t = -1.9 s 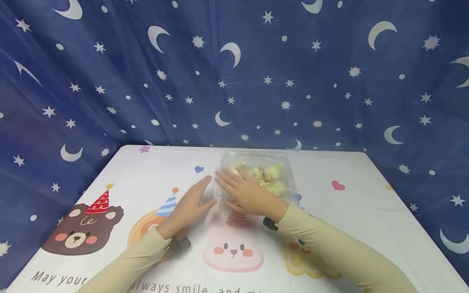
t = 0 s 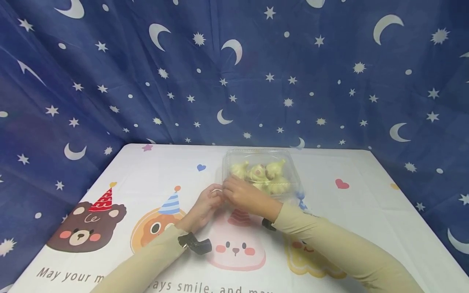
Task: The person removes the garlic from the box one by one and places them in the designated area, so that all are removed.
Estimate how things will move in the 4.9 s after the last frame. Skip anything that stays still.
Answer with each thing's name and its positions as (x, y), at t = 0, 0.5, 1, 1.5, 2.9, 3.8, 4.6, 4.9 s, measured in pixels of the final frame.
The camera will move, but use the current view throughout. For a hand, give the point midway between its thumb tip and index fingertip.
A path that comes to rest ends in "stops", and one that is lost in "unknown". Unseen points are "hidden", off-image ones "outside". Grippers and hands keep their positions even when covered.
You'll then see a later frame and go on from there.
clear plastic clamshell box: (260, 176) (259, 174) (249, 173) (246, 173) (244, 174) stops
left hand: (224, 194) (223, 189) (213, 186) (242, 197) (257, 195) (270, 191) stops
right hand: (226, 195) (227, 190) (256, 182) (255, 184) (271, 193) (284, 189) stops

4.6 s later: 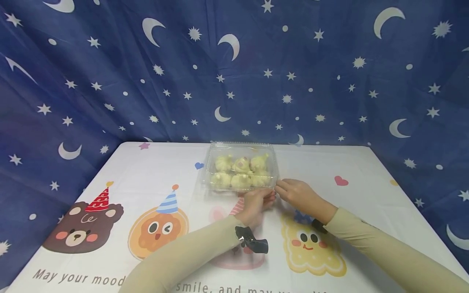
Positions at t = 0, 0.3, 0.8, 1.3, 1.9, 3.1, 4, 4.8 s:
clear plastic clamshell box: (240, 169) (240, 169) (242, 171) (242, 170) (239, 171) (239, 170) (240, 167) (246, 184)
left hand: (271, 190) (271, 190) (272, 193) (272, 192) (269, 189) (261, 201) (205, 166) (207, 190)
right hand: (280, 188) (280, 185) (280, 190) (277, 188) (277, 186) (277, 172) (277, 122) (282, 142)

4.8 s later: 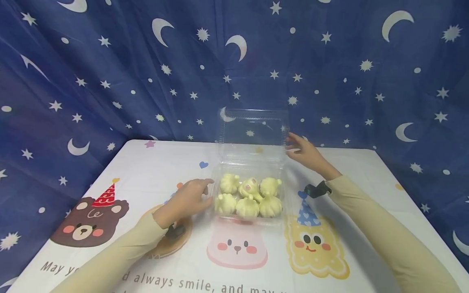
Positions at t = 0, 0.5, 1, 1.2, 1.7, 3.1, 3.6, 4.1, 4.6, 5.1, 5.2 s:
white garlic bulb: (229, 184) (229, 184) (229, 184) (229, 184) (229, 184) (227, 190) (227, 191) (228, 185) (244, 169) (278, 159) (286, 160)
right hand: (287, 143) (282, 160) (285, 163) (281, 168) (260, 173) (226, 187) (227, 191) (228, 184) (243, 169) (278, 159) (286, 160)

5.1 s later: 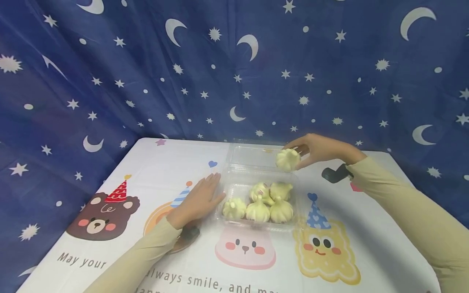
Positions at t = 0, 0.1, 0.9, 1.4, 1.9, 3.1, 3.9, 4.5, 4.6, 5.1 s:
white garlic bulb: (288, 160) (296, 161) (322, 169) (320, 171) stops
purple-tinged garlic bulb: (260, 193) (260, 193) (260, 193) (260, 193) (260, 193) (260, 193) (260, 193) (249, 191) stops
right hand: (289, 160) (297, 161) (324, 170) (324, 171) (322, 175) (304, 159) (256, 187) (247, 188) stops

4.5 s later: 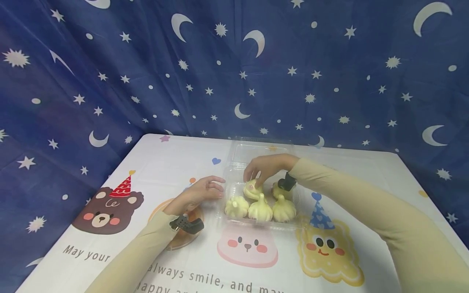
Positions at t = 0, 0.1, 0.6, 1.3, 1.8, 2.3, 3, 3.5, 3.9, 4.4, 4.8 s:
purple-tinged garlic bulb: (253, 190) (251, 189) (251, 191) (244, 187) (242, 186) (241, 186) (248, 183) (276, 161) (326, 151) (355, 166) (352, 174)
right hand: (251, 186) (248, 186) (250, 187) (242, 181) (240, 180) (242, 186) (246, 182) (274, 161) (326, 152) (357, 167) (353, 174)

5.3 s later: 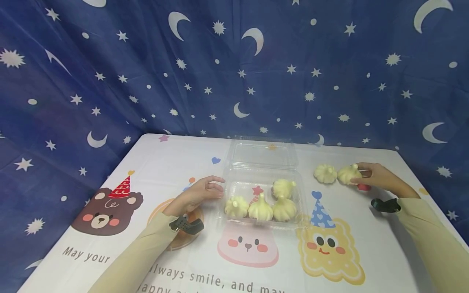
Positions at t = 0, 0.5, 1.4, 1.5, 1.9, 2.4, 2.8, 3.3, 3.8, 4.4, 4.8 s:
white garlic bulb: (284, 189) (284, 189) (284, 189) (284, 189) (284, 189) (284, 189) (278, 190) (266, 190) (264, 190) (260, 189) (259, 189)
right hand: (350, 174) (349, 175) (355, 151) (346, 151) (301, 164) (286, 184) (279, 186) (267, 185) (264, 191) stops

